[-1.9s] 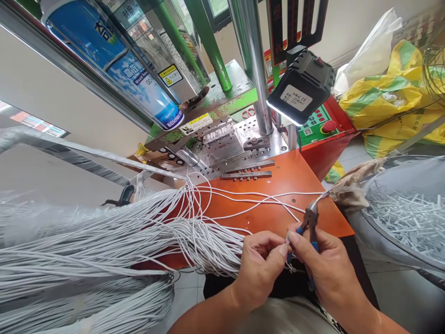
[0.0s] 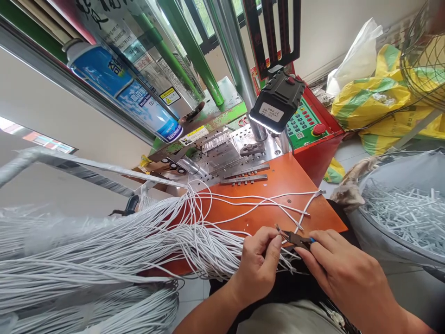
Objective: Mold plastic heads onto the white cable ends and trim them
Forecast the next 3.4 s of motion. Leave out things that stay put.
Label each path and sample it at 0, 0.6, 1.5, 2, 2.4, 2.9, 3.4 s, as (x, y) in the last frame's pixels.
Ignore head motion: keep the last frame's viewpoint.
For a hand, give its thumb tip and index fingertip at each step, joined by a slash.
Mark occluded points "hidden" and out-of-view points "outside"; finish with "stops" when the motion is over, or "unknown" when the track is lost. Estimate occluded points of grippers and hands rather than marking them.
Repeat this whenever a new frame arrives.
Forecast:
blue-handled cutting pliers: (300, 240) (310, 262) (307, 240) (301, 250) (302, 242) (304, 231) (305, 236)
single white cable with plug: (280, 232) (292, 250) (282, 229) (287, 240) (272, 238) (286, 248) (286, 245)
left hand: (279, 240)/(283, 247) (294, 259)/(290, 267) (280, 234)/(284, 245) (290, 246)/(289, 260) (267, 248)/(270, 260) (282, 254)/(287, 265) (286, 253)/(294, 261)
right hand: (300, 250)/(311, 262) (318, 268)/(352, 305) (308, 253)/(313, 265) (305, 260)/(322, 285) unknown

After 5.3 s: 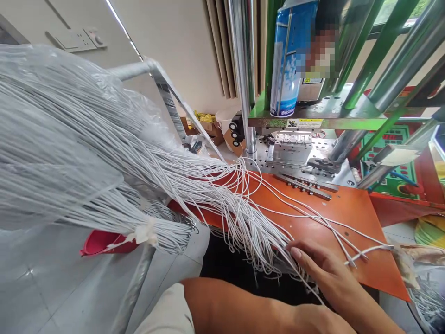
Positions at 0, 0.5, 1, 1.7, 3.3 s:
right hand: (291, 253)/(286, 259) (288, 260)/(280, 258) (300, 250)/(303, 254) (266, 219)/(268, 228) (329, 186)/(323, 187)

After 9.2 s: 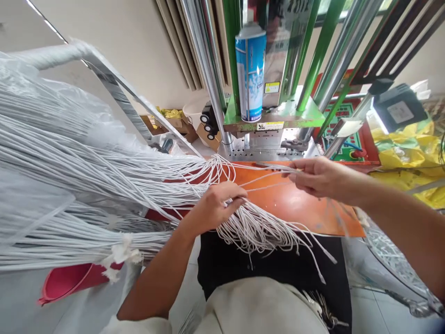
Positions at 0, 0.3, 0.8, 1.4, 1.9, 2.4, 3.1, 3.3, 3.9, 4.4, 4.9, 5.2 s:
small bunch of white cables: (268, 177) (276, 190) (316, 225) (288, 210) (279, 180) (273, 182) (272, 185) (272, 185) (270, 187) (269, 187) (270, 189) (270, 191)
left hand: (244, 201)/(248, 202) (244, 196)/(249, 198) (311, 241)/(307, 235) (301, 198)/(296, 213) (296, 169)/(291, 177) (291, 170)/(282, 181) (286, 175)/(283, 182) (289, 173)/(283, 182) (280, 170)/(277, 175) (281, 170)/(277, 176) (274, 168)/(268, 178) (275, 169)/(270, 178)
right hand: (283, 175)/(286, 183) (301, 192)/(311, 204) (325, 228)/(334, 245) (305, 194)/(301, 202) (301, 165)/(294, 163) (292, 175)/(289, 177) (288, 177)/(288, 180) (288, 177)/(287, 179) (290, 174)/(287, 174) (289, 177)/(286, 176) (292, 172)/(289, 170) (291, 175)/(287, 173)

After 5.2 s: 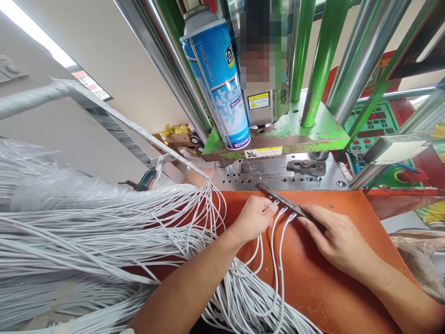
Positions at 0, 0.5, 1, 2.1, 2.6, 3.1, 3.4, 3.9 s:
left hand: (279, 205)/(273, 221) (270, 204)/(263, 217) (270, 205)/(257, 212) (256, 187)/(245, 203) (251, 182)/(242, 197) (246, 177)/(239, 192) stops
right hand: (302, 220)/(297, 214) (305, 216)/(301, 209) (303, 222)/(299, 214) (298, 180)/(292, 164) unknown

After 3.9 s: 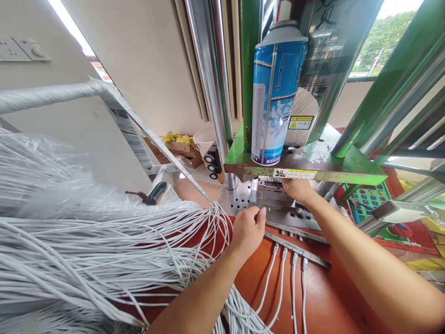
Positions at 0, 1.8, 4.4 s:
left hand: (264, 209)/(255, 224) (259, 174)/(264, 163) outside
right hand: (267, 175)/(270, 164) (295, 177)/(296, 173) outside

